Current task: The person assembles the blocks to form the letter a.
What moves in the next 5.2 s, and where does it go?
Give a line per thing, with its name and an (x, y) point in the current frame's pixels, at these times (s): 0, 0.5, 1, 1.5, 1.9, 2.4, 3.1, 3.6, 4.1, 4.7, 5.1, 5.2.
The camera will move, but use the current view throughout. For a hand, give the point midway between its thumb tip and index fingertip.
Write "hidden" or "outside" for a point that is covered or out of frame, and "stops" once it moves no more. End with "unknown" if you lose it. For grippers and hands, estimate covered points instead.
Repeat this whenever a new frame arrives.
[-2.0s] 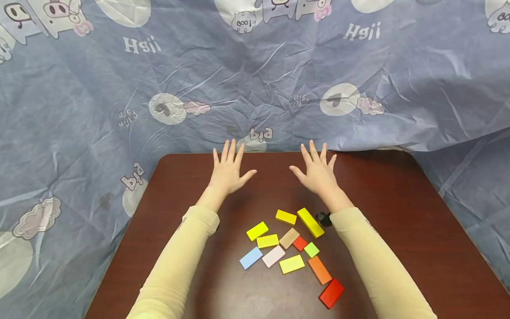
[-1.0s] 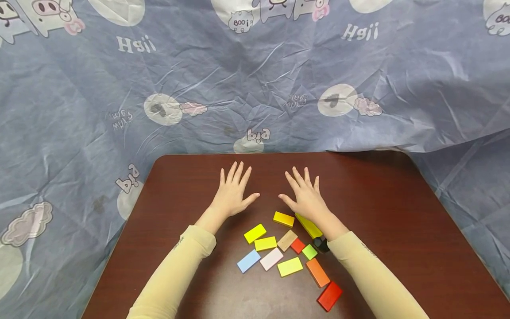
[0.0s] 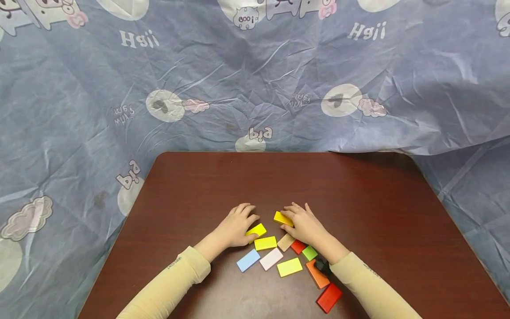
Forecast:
short yellow block: (257, 230) (257, 230) (260, 209) (260, 193) (261, 191) (263, 188) stops
short yellow block: (283, 218) (283, 218) (279, 209) (278, 194) (277, 192) (279, 190) stops
long yellow block: (307, 222) (307, 222) (307, 222) (307, 222) (307, 222) (307, 222) (307, 222) (307, 222) (310, 221) (303, 206) (298, 202) (298, 201)
left hand: (264, 227) (262, 231) (262, 210) (263, 195) (265, 191) stops
right hand: (287, 220) (289, 221) (286, 210) (285, 195) (285, 194) (286, 192) (287, 191) (302, 200) (315, 227) (309, 211) (304, 205) (304, 203)

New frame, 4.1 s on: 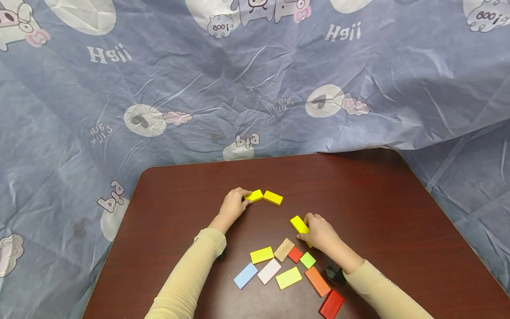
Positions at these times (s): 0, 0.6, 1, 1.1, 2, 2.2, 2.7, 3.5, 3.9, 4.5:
long yellow block: (302, 229) (293, 213) (289, 209) stops
natural wood block: (284, 250) (284, 250) (284, 250) (284, 250) (284, 250) (284, 250) (284, 250) (285, 246) (282, 238) (279, 229)
right hand: (308, 231) (301, 216) (296, 210) stops

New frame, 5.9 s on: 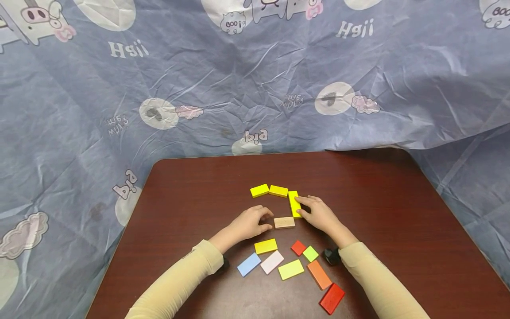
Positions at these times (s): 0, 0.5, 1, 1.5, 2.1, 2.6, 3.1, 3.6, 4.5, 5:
short yellow block: (266, 246) (266, 246) (264, 238) (263, 225) (264, 222) (269, 221) (270, 222) (267, 220) (263, 221) (263, 221)
left hand: (278, 223) (272, 249) (268, 239) (269, 226) (271, 222) (282, 224) (283, 224) (281, 220) (259, 255) (260, 259)

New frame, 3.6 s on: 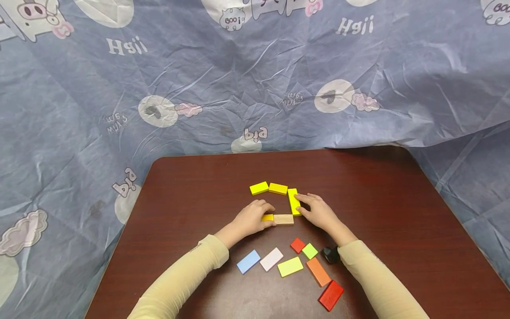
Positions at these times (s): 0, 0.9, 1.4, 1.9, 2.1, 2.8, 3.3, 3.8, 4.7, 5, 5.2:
light blue block: (249, 261) (249, 261) (252, 257) (252, 249) (252, 251) (248, 231) stops
left hand: (280, 217) (259, 253) (260, 257) (258, 249) (259, 251) (255, 233) (254, 230) (254, 228) (255, 232) stops

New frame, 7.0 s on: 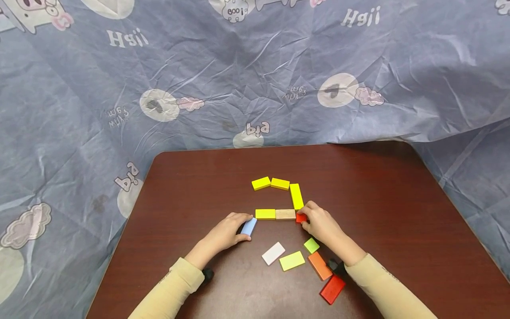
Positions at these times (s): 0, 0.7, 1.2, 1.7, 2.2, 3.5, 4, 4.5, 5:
pale pink block: (273, 253) (273, 253) (273, 253) (273, 254) (271, 257) (280, 238) (297, 228) (303, 230) (304, 229)
right hand: (307, 219) (308, 217) (307, 236) (281, 250) (278, 257) (286, 242) (303, 230) (310, 230) (310, 228)

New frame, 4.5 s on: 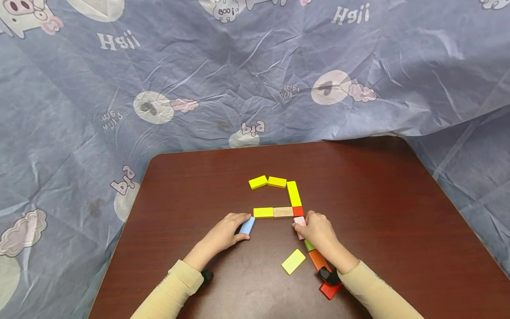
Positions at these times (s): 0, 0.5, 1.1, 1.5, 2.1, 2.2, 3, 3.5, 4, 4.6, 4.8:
small green square block: (309, 245) (309, 245) (309, 245) (309, 245) (309, 245) (311, 242) (299, 246) (294, 243) stops
right hand: (307, 227) (307, 224) (307, 222) (306, 221) (315, 239) (316, 243) (307, 250) (302, 246) (300, 243) (313, 246) (320, 257)

